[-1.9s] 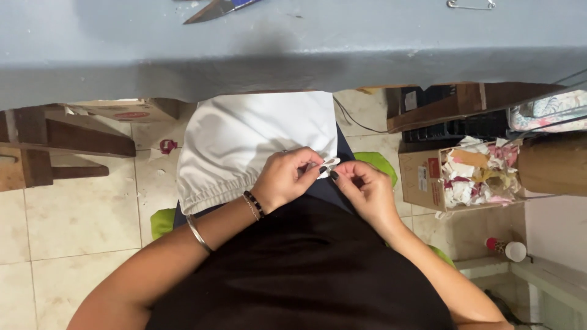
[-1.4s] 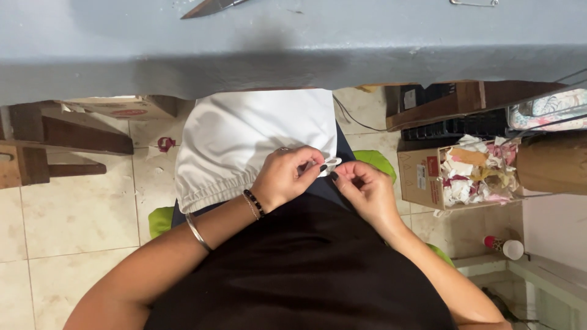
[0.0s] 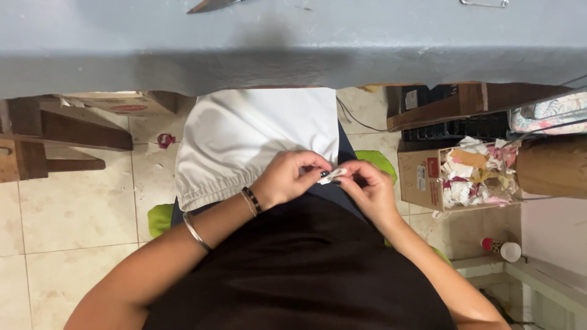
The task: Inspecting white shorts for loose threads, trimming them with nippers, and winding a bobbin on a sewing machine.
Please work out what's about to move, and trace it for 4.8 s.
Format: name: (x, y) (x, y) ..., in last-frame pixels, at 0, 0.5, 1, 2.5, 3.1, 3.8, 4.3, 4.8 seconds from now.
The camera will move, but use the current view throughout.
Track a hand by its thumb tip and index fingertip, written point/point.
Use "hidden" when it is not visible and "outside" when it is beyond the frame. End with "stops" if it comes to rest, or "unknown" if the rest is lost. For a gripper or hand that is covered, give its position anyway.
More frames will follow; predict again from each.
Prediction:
white shorts with elastic waistband: (255, 139) (252, 137) (259, 130) (249, 130) (239, 127) (251, 135) (316, 122) (430, 234)
left hand: (325, 172)/(329, 166) (298, 174)/(307, 161) (238, 142)/(247, 135) (301, 162)/(311, 152) (295, 170)/(299, 166) (234, 175)/(227, 178) (281, 203)/(286, 181) (347, 259)/(345, 258)
right hand: (335, 179)/(342, 167) (341, 173)/(334, 174) (339, 150)/(331, 142) (323, 158)/(317, 148) (319, 166)/(330, 165) (377, 163)/(358, 161) (412, 150)/(398, 141) outside/(571, 142)

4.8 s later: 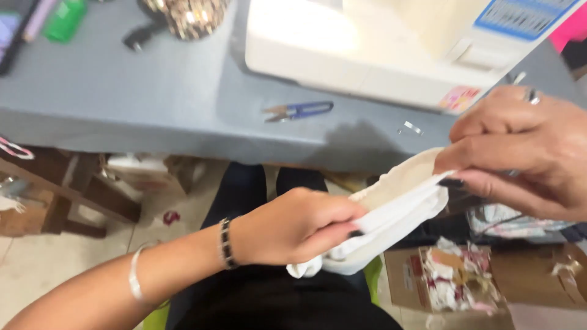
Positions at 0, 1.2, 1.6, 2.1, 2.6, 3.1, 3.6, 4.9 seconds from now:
white shorts with elastic waistband: (390, 213) (265, 209) (272, 204) (272, 206) (276, 209) (266, 202) (264, 210) (269, 208)
left hand: (351, 227)/(349, 234) (205, 256)/(223, 244) (274, 244)/(277, 235) (277, 228)/(277, 230) (237, 231)/(239, 233) (233, 245)/(228, 231) (209, 257)/(207, 255) (218, 231)/(216, 236)
right hand: (455, 179)/(436, 171) (348, 250)/(335, 244) (329, 244)/(322, 231) (321, 246)/(320, 240) (332, 244)/(332, 241) (276, 249)/(259, 224) (298, 221)/(283, 215) (321, 230)/(311, 223)

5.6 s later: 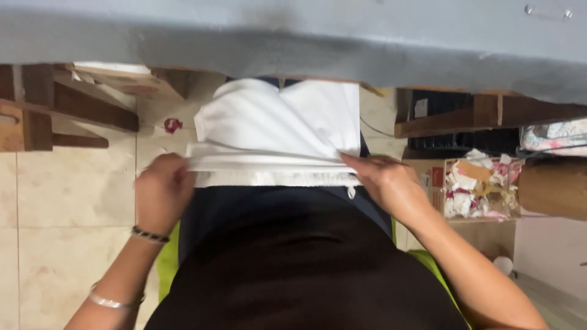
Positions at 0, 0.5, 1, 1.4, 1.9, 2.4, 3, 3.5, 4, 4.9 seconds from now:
left hand: (191, 173)/(187, 172) (226, 181)/(227, 173) (216, 177)/(213, 180) (286, 182)/(293, 166) (299, 169)/(292, 172) (282, 158)/(288, 153) (325, 152)/(325, 155) (322, 154)/(314, 164) (325, 154)/(329, 160) (340, 155)/(339, 161)
right hand: (357, 172)/(339, 158) (348, 184)/(345, 174) (349, 181)/(356, 183) (341, 176)/(341, 173) (343, 175)/(344, 173) (349, 162)/(344, 161) (351, 157)/(347, 148) (338, 172)/(338, 162) (349, 189)/(351, 187) outside

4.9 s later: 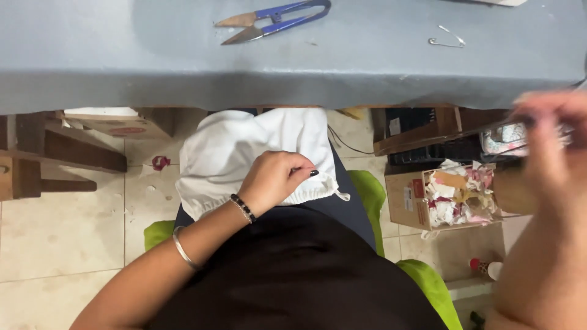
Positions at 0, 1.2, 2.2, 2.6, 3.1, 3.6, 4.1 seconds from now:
white shorts with elastic waistband: (252, 156) (247, 163) (250, 159) (250, 158) (246, 156) (246, 156) (233, 152)
blue-handled thread nippers: (273, 21) (267, 26) (329, 184) (330, 184) (328, 184) (326, 183) (332, 175)
left hand: (311, 170)/(311, 175) (305, 180)/(305, 182) (305, 173)/(308, 170) (306, 172)/(309, 170) (301, 166)/(306, 165) (299, 164)/(304, 164) (284, 153)/(287, 152)
right hand: (531, 112)/(519, 106) (305, 40)/(276, 14) (328, 192)/(331, 179) (329, 192)/(333, 182) (330, 193)/(335, 184) (327, 194)/(335, 182) (328, 188)/(334, 169)

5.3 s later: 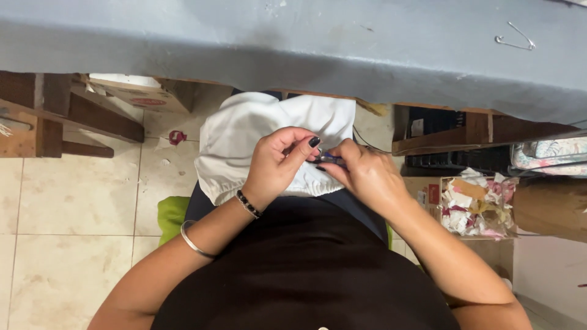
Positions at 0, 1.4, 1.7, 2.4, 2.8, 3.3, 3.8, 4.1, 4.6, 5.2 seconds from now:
white shorts with elastic waistband: (257, 131) (282, 142) (279, 146) (284, 134) (291, 131) (319, 141) (346, 62) (358, 67) (319, 130) (305, 133)
blue-handled thread nippers: (330, 159) outside hidden hidden hidden hidden hidden outside stops
left hand: (314, 139)/(319, 140) (198, 173)/(193, 154) (239, 189)/(240, 170) (221, 155)/(222, 149) (206, 147)/(211, 136) (3, 19)/outside unknown
right hand: (326, 169)/(338, 155) outside (494, 112)/(497, 95) (352, 155)/(349, 146) (374, 150)/(369, 143) outside/(566, 13) outside outside outside (521, 136)/(540, 120)

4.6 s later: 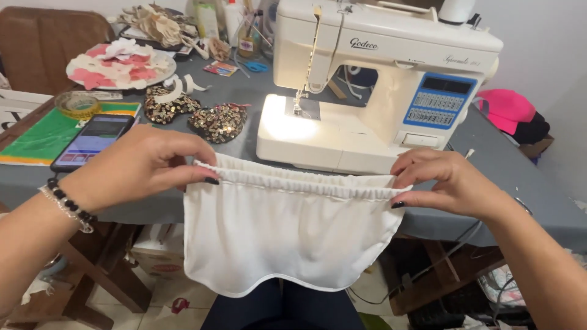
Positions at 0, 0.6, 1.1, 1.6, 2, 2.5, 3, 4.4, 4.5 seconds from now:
white shorts with elastic waistband: (289, 227) (287, 239) (293, 230) (276, 267) stops
left hand: (210, 182)/(216, 173) (225, 220)/(210, 217) (226, 212)/(221, 211) (231, 301)/(231, 301) (241, 298)/(240, 295) (240, 297)/(238, 299) (232, 303)/(232, 304) (235, 299)/(237, 301) (229, 298)/(229, 303)
right hand: (400, 204)/(391, 193) (374, 225)/(376, 217) (377, 204)/(376, 202) (338, 299)/(334, 294) (268, 304)/(268, 294) (261, 301)/(264, 298) (283, 302)/(287, 301) (273, 285)/(272, 285) (284, 283)/(283, 283)

